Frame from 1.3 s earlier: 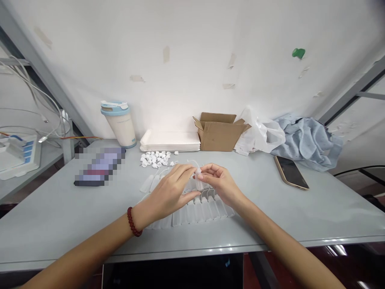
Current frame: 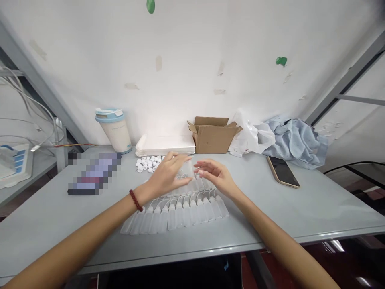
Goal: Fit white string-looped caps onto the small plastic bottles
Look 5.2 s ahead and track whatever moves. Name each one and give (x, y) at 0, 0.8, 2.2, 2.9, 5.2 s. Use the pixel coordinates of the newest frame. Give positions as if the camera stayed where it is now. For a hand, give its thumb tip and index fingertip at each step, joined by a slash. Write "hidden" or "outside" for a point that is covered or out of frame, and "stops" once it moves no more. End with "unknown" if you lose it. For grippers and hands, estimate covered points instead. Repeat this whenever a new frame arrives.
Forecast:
small translucent plastic bottle: hidden (234, 155) (191, 175) (189, 179) (170, 170)
left hand: (191, 177)/(194, 160) (172, 166)/(175, 162) (179, 172)/(183, 169) (184, 172)/(185, 179) unknown
right hand: (200, 172)/(198, 164) (234, 159)/(231, 153) (195, 179)/(191, 173) (193, 182)/(190, 178) (180, 183)/(164, 177)

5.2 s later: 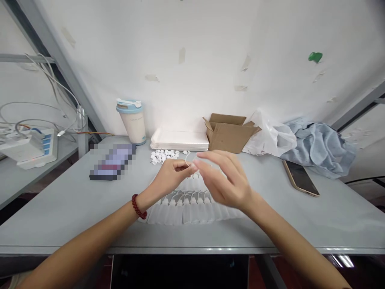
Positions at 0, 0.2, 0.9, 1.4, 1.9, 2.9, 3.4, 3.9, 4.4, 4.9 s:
white string-looped cap: hidden hidden hidden (182, 164) (191, 172) (193, 166) stops
right hand: (203, 179)/(192, 172) (200, 172)/(198, 158) (203, 170)/(199, 160) (204, 169)/(199, 161) (205, 169)/(199, 162) (207, 167)/(200, 165) (204, 168)/(201, 165) (205, 169)/(201, 165) (203, 171)/(202, 166) (202, 172)/(199, 167)

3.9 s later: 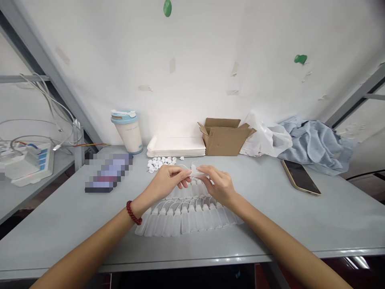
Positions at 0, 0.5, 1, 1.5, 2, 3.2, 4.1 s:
small translucent plastic bottle: (197, 173) (198, 174) (197, 176) (198, 177) (197, 176) (199, 178) (218, 154)
white string-looped cap: (189, 172) (190, 172) (191, 174) (191, 176) (191, 176) (192, 178) (213, 151)
left hand: (192, 171)/(191, 183) (192, 169)/(192, 183) (193, 173)/(193, 181) (194, 177)/(190, 187) (193, 173)/(189, 189) (194, 182)/(188, 189) (166, 165)/(166, 170)
right hand: (201, 175)/(197, 171) (199, 176)/(197, 172) (198, 177)/(195, 172) (199, 175)/(194, 178) (199, 177)/(194, 175) (198, 173)/(208, 184) (221, 155)/(216, 158)

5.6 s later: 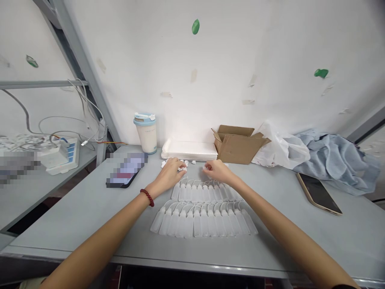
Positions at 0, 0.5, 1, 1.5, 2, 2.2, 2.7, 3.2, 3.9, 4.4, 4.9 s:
small translucent plastic bottle: (205, 170) (220, 174) (213, 180) (218, 181) (219, 184) (219, 184) (216, 178) stops
white string-looped cap: (184, 169) (203, 177) (204, 177) (207, 180) (207, 182) (206, 183) (202, 175) (203, 177) (203, 179) stops
left hand: (185, 170)/(187, 169) (205, 179)/(204, 179) (207, 178)/(207, 183) (208, 181)/(209, 186) (208, 181)/(207, 188) (210, 185)/(209, 188) (206, 177)/(205, 180) (206, 175)/(204, 186) (209, 180)/(202, 193) (209, 182)/(202, 195) (210, 180)/(198, 196)
right hand: (205, 170)/(206, 172) (217, 172)/(209, 171) (208, 181)/(205, 177) (211, 179)/(206, 176) (212, 179)/(207, 175) (212, 180)/(207, 175) (210, 179)/(206, 176) (214, 177)/(207, 174) stops

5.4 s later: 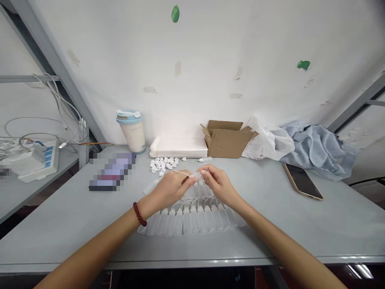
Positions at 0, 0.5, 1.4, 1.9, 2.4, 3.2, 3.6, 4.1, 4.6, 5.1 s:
small translucent plastic bottle: (198, 176) (199, 177) (199, 178) (197, 177) (216, 161) (212, 165) (211, 164) (211, 163) (207, 163) (206, 164)
white string-looped cap: (192, 177) (194, 178) (194, 178) (191, 177) (210, 160) (206, 164) (205, 164) (205, 163) (201, 163) (200, 164)
left hand: (196, 177)/(187, 190) (198, 177)/(188, 193) (199, 177)/(190, 194) (193, 183)/(187, 184) (164, 168)/(166, 170) (164, 175)/(162, 176) (165, 174)/(162, 177) (162, 174)/(161, 177) unknown
right hand: (202, 171)/(198, 175) (201, 171)/(201, 178) (199, 173)/(200, 184) (200, 171)/(200, 179) (216, 161)/(216, 159) (215, 165)/(208, 164) (217, 165)/(211, 162) (216, 165)/(212, 163) (215, 164)/(211, 163) (224, 180)/(232, 184)

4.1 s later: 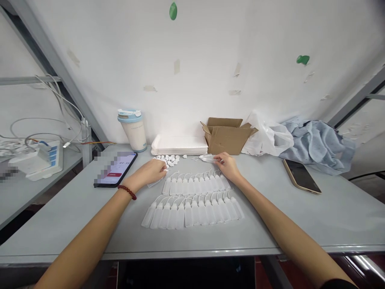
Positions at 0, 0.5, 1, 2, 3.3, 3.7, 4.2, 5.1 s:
small translucent plastic bottle: (225, 182) (225, 182) (227, 183) (215, 169) (202, 174) (199, 174) (201, 174) (200, 171)
right hand: (216, 162)/(213, 160) (215, 161)/(211, 160) (224, 176)/(232, 180) (211, 167)/(217, 165) (199, 177)/(198, 173) (197, 176)/(197, 173) (201, 170)/(198, 172) (199, 172)/(200, 171)

